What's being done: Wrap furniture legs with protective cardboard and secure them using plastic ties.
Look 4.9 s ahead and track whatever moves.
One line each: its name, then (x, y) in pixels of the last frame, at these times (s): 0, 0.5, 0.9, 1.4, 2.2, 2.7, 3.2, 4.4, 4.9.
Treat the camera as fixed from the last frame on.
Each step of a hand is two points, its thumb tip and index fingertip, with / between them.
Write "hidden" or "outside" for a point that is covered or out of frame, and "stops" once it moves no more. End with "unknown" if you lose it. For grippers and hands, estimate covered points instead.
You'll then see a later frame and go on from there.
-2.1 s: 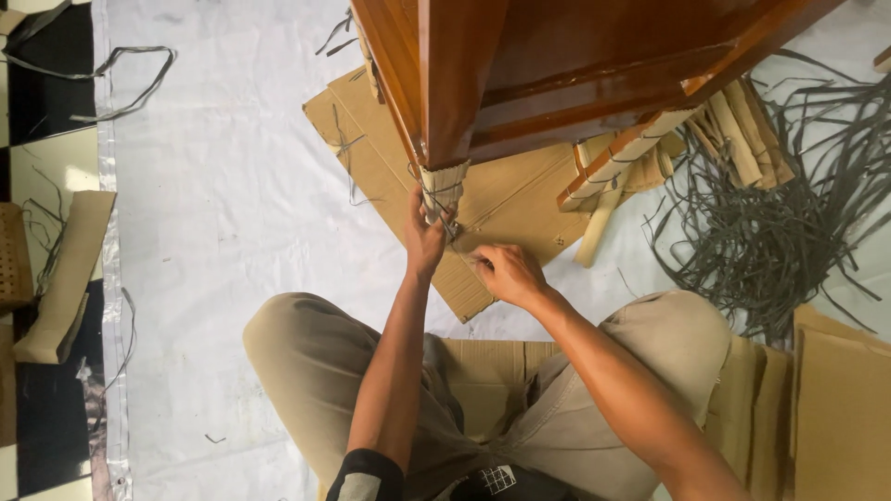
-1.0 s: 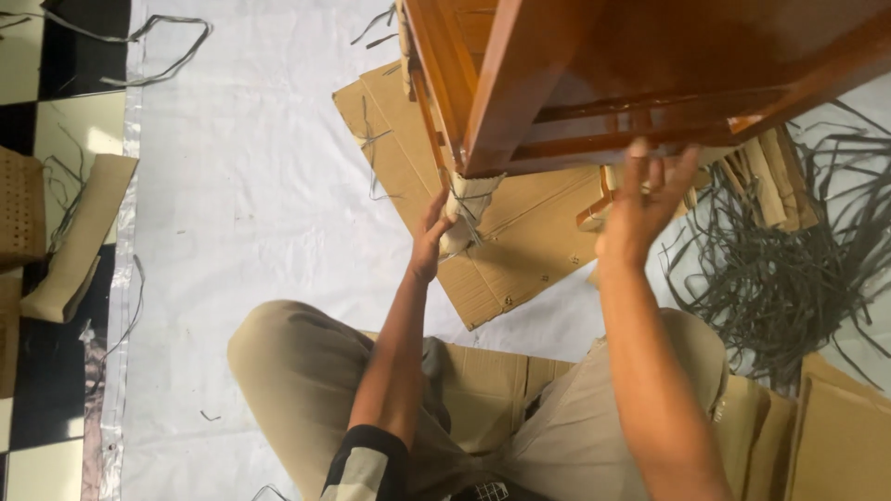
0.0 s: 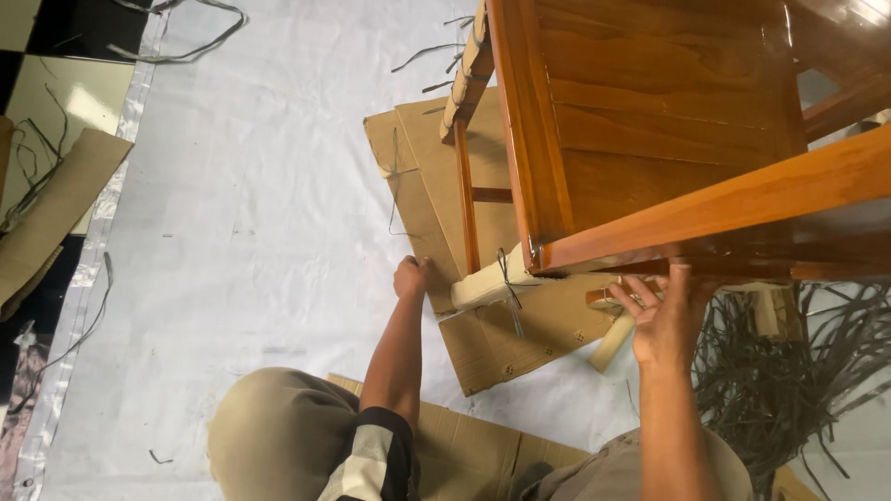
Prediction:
wooden chair: (654, 160) (656, 165) (628, 173) (609, 174) (585, 134) (563, 111) stops
flat cardboard sheet: (494, 248) (489, 257) (472, 268) (456, 257) (459, 234) (457, 220) stops
thin black plastic tie: hidden hidden hidden hidden hidden hidden hidden (659, 384) (582, 347)
left hand: (427, 259)/(419, 266) (432, 271)/(427, 277) (419, 289)/(417, 299) (422, 295)/(420, 303) (446, 294)/(447, 300) (478, 333)/(479, 327) (535, 365)/(535, 352) (566, 408)/(571, 387) (579, 348)/(574, 348)
right hand: (682, 254)/(693, 259) (683, 266)/(685, 267) (685, 270)/(713, 243) (681, 248)/(678, 241) (701, 181)/(678, 185) (642, 243)/(629, 253) (616, 347)/(616, 340) (663, 386)/(660, 377) (587, 356)/(587, 355)

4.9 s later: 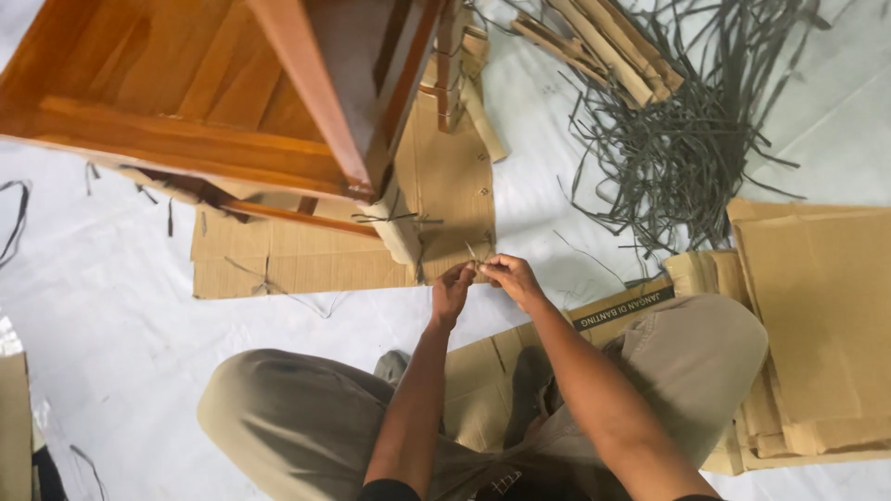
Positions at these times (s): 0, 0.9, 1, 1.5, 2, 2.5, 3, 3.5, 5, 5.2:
thin black plastic tie: (475, 262) (410, 183) (395, 187) (375, 215) (377, 232) (378, 253) (380, 274) (379, 264) (363, 256) (362, 256)
left hand: (471, 264)/(473, 265) (359, 213)/(359, 197) (354, 211)/(354, 189) (353, 226)/(356, 215) (345, 250)/(350, 255) (368, 251)/(370, 253) (375, 255)/(376, 259) (374, 257)/(375, 261) (366, 260)/(370, 263) (360, 256)/(365, 261)
right hand: (481, 267)/(483, 265) (425, 182)/(431, 183) (403, 181)/(404, 178) (410, 210)/(394, 210) (407, 226)/(408, 226) (390, 257)/(389, 254) (390, 281)/(390, 282) (387, 263)/(387, 259) (372, 263)/(364, 255) (368, 259)/(363, 254)

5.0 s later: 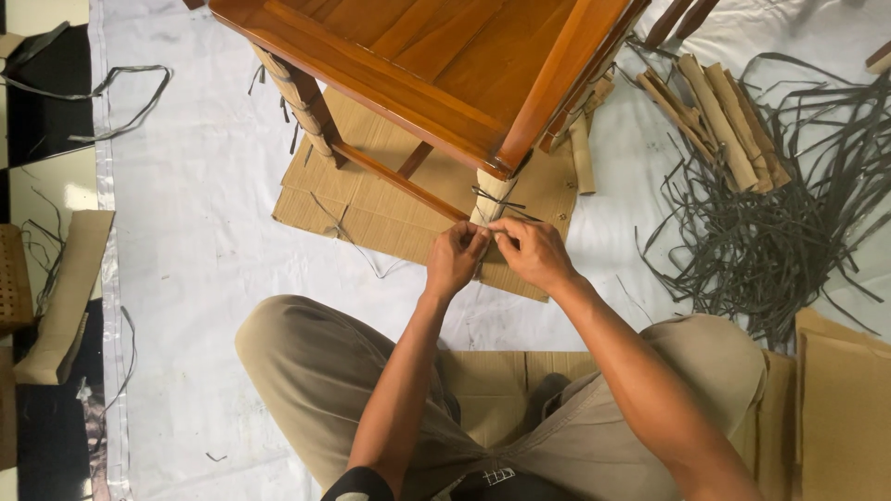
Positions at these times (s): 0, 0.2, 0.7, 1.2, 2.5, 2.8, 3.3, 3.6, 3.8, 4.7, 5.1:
left hand: (487, 235)/(485, 239) (484, 229)/(483, 236) (467, 217)/(486, 217) (484, 240)/(491, 221) (465, 221)/(462, 221) (464, 225)/(462, 224) (499, 244)/(500, 243) (498, 247)/(498, 244) (497, 249)/(499, 246) (469, 223)/(480, 222) (473, 210)/(490, 221)
right hand: (499, 238)/(492, 229) (495, 233)/(492, 228) (497, 228)/(498, 228) (497, 234)/(495, 231) (515, 225)/(525, 241) (518, 231)/(518, 230) (501, 256)/(496, 256) (509, 239)/(503, 233) (498, 233)/(498, 231) stops

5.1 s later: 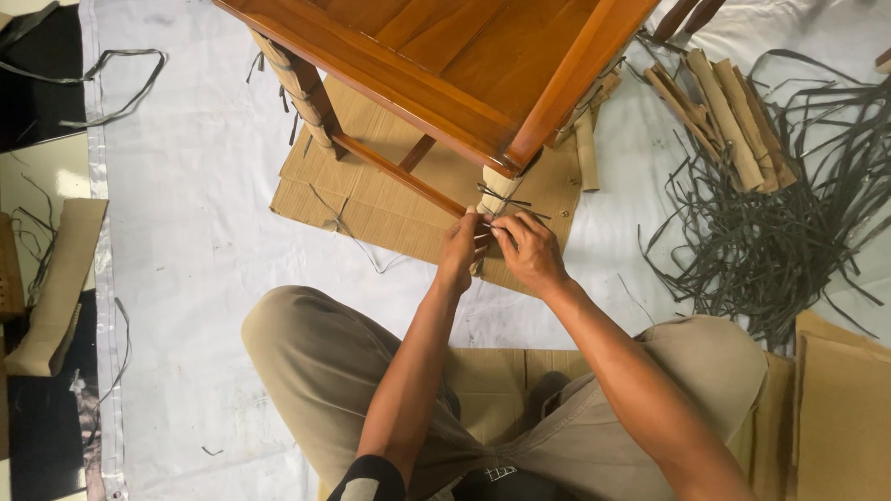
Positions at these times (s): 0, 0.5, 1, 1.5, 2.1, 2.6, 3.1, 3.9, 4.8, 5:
left hand: (473, 207)/(491, 219) (489, 215)/(490, 223) (487, 215)/(487, 226) (488, 214)/(488, 225) (492, 220)/(491, 221) (493, 218)/(490, 221) (491, 220)/(490, 234) (475, 217)/(476, 223) (503, 238)/(500, 219) (502, 239)/(500, 227)
right hand: (496, 230)/(493, 228) (497, 228)/(498, 226) (499, 226)/(500, 223) (497, 225)/(494, 221) (496, 228)/(496, 225) (497, 232)/(496, 224) (505, 224)/(511, 217) (506, 222)/(505, 215) (499, 232)/(493, 223) (499, 232)/(492, 221)

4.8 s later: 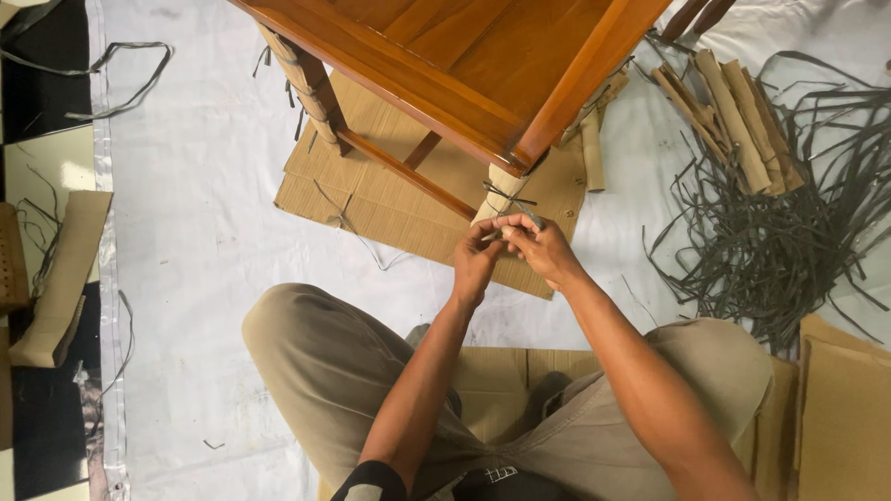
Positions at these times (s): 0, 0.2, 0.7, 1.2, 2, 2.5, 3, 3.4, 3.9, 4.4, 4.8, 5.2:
thin black plastic tie: (498, 227) (498, 225) (498, 221) (498, 216) (500, 215) (498, 212) (495, 214) (497, 213) (497, 215) (500, 214) (500, 210) (513, 208)
left hand: (509, 239)/(507, 219) (508, 239)/(507, 228) (496, 227)/(494, 231) (494, 217)/(496, 225) (496, 219)/(498, 230) (494, 218)/(498, 232) (490, 222)/(492, 234) (495, 231)/(494, 221) (485, 224)/(484, 221) (477, 217)/(481, 216) (491, 222)/(492, 221) (509, 244)/(511, 250)
right hand: (505, 232)/(499, 223) (505, 232)/(499, 222) (504, 232)/(498, 226) (503, 229)/(499, 225) (507, 224)/(516, 221) (505, 227)/(500, 222) (503, 232)/(499, 224) (502, 231)/(500, 224) (512, 224)/(513, 217) (529, 215)/(540, 208) (552, 197)/(563, 187) (567, 208)/(571, 202)

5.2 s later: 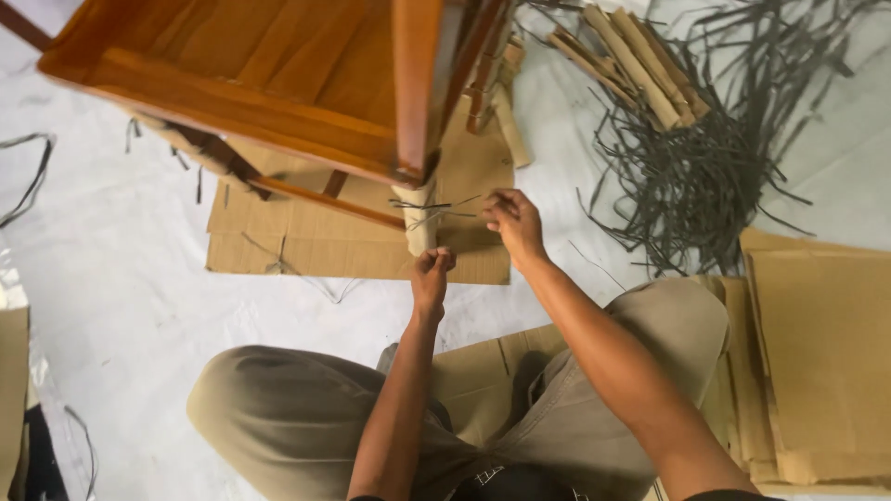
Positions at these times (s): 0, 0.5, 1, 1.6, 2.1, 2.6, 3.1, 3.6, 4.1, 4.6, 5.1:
long black plastic tie: hidden hidden (637, 252) (547, 212) (490, 241) (503, 248) (504, 249) (500, 248) (479, 246) (551, 234) (564, 248)
narrow black plastic strand: hidden hidden hidden hidden hidden hidden hidden hidden hidden (406, 278) (406, 310)
left hand: (447, 249)/(451, 254) (515, 296)/(510, 291) (527, 316)/(518, 305) (502, 275)/(497, 275) (477, 273)/(478, 272) (486, 290)/(487, 287) (487, 279)/(490, 280) (493, 283)/(496, 274) (460, 269)/(462, 272) (394, 290)/(400, 283) (359, 318)/(350, 301)
right hand: (490, 201)/(493, 194) (558, 248)/(567, 242) (620, 256)/(627, 255) (514, 279)/(507, 272) (501, 279)/(498, 271) (494, 252)/(500, 251) (506, 238)/(506, 240) (494, 241)/(496, 240) (497, 249)/(497, 257) (600, 215)/(597, 239) (640, 226)/(639, 221)

